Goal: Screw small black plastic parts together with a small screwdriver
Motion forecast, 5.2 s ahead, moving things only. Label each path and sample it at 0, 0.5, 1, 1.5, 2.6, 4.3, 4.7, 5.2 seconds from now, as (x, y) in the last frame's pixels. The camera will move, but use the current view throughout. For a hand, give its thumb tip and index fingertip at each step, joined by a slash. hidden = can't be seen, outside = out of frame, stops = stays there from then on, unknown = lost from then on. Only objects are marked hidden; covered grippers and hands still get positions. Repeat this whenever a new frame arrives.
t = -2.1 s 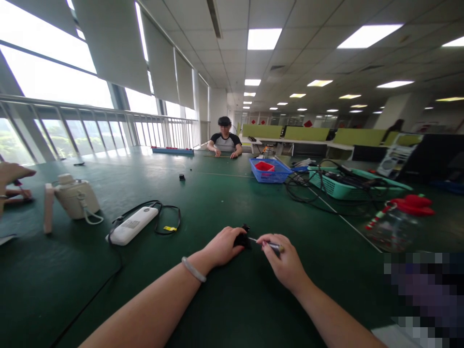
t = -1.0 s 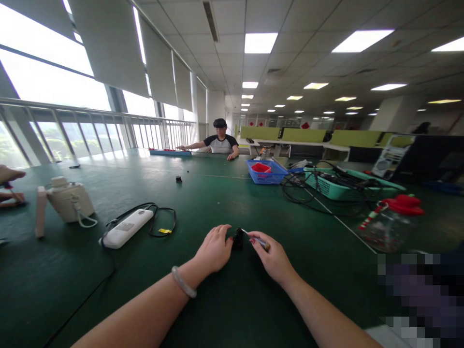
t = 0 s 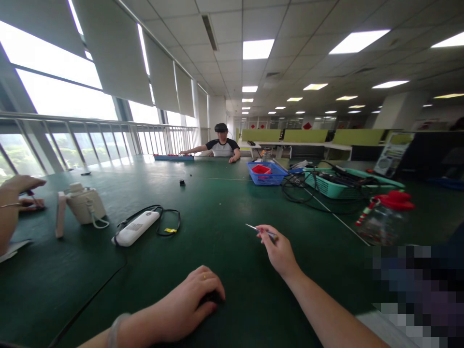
black plastic block: (211, 299) (149, 304) (149, 292) (148, 296) (152, 293) (149, 297) stops
left hand: (214, 306)/(227, 303) (148, 310)/(167, 295) (145, 281)/(145, 274) (149, 287)/(157, 274) (146, 301)/(158, 279) (134, 296)/(153, 287) (134, 296)/(151, 286) (136, 294)/(152, 292)

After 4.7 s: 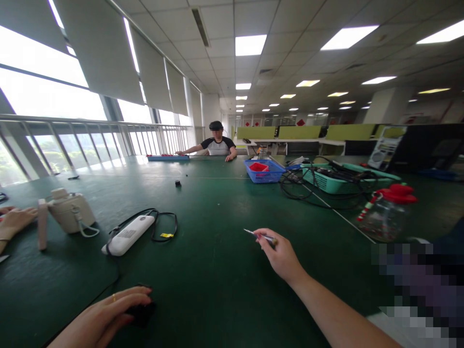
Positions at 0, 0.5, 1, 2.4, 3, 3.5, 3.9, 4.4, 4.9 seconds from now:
black plastic block: (144, 313) (141, 316) (141, 313) (142, 317) (143, 315) (143, 315) (145, 318) (148, 322) (148, 316)
flat black plastic piece: (142, 288) (142, 288) (140, 287) (143, 290) (133, 293) (125, 294) (150, 311) hidden hidden
left hand: (128, 313)/(147, 299) (130, 311)/(149, 306) (136, 283)/(142, 274) (126, 315)/(154, 307) (128, 311)/(147, 288) (124, 303)/(132, 279) (129, 321)/(157, 298) (133, 327)/(162, 307) (139, 323)/(160, 297)

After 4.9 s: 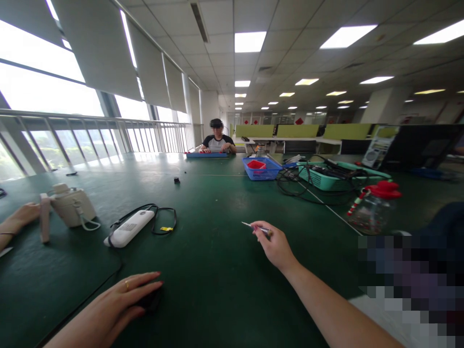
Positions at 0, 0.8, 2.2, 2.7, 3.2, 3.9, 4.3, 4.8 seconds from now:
small screwdriver: (257, 228) (254, 227) (242, 250) (244, 245) stops
black plastic block: (151, 301) (235, 240) (234, 232) stops
flat black plastic piece: hidden (233, 235) (230, 227) stops
left hand: (143, 306)/(162, 283) (237, 244)/(240, 236) (232, 233)/(236, 221) stops
right hand: (255, 228)/(249, 229) (252, 231)/(247, 222) (240, 254)/(235, 252) (245, 248)/(238, 248) stops

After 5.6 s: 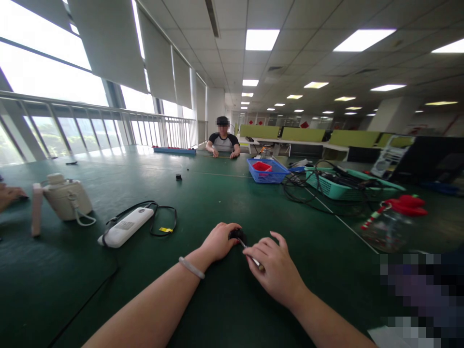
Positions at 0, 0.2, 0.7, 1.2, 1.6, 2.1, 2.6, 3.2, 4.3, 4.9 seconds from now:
small screwdriver: (252, 254) (251, 254) (253, 249) (258, 245) (267, 241) (265, 242) (265, 242) (267, 244) stops
left hand: (236, 241)/(241, 228) (237, 241)/(241, 227) (237, 241)/(241, 226) (237, 241)/(240, 225) (239, 241)/(242, 225) (242, 247)/(245, 232) (241, 247)/(245, 233) (244, 252)/(246, 232) stops
right hand: (250, 256)/(242, 255) (250, 255)/(242, 254) (254, 251)/(246, 248) (257, 245)/(251, 242) (264, 238)/(258, 237) (263, 237)/(258, 241) (264, 238)/(258, 243) (265, 237)/(261, 245) (262, 240)/(259, 246) (267, 235)/(265, 247)

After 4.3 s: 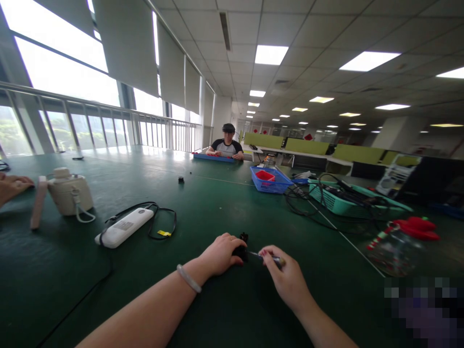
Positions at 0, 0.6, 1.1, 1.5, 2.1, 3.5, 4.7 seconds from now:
small screwdriver: (267, 257) (270, 257) (266, 255) (266, 258) (264, 258) (274, 250) (262, 247)
black plastic block: (241, 253) (241, 252) (240, 252) (241, 254) (241, 253) (243, 243) (237, 248)
left hand: (244, 264)/(247, 246) (243, 262)/(248, 243) (243, 262)/(246, 245) (242, 261)/(248, 246) (242, 261)/(246, 246) (244, 247)/(249, 236) (240, 254)/(241, 242)
right hand: (263, 252)/(259, 259) (268, 248)/(266, 260) (263, 250)/(261, 259) (265, 254)/(261, 262) (260, 256)/(258, 263) (276, 248)/(268, 249) (264, 250)/(258, 245)

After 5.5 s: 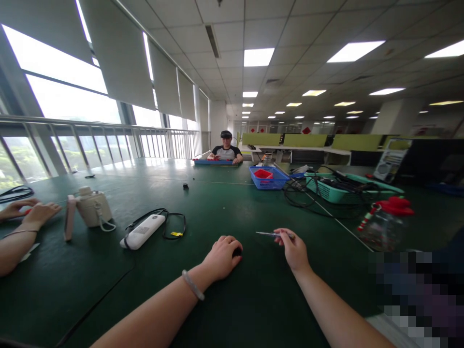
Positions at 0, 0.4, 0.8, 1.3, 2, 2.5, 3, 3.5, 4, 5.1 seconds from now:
small screwdriver: (276, 234) (279, 243) (282, 241) (280, 240) stops
black plastic block: (237, 252) (185, 293) (162, 287) stops
left hand: (241, 259)/(243, 251) (189, 299)/(199, 294) (164, 273)/(166, 262) (152, 279)/(153, 266) (149, 288)/(169, 277) (154, 287)/(173, 272) (151, 289)/(172, 270) (150, 291)/(171, 273) (153, 290)/(173, 273) (158, 284)/(168, 270)
right hand: (280, 229)/(274, 233) (287, 226)/(283, 236) (294, 225)/(288, 234) (292, 224)/(285, 234) (287, 224)/(281, 235) stops

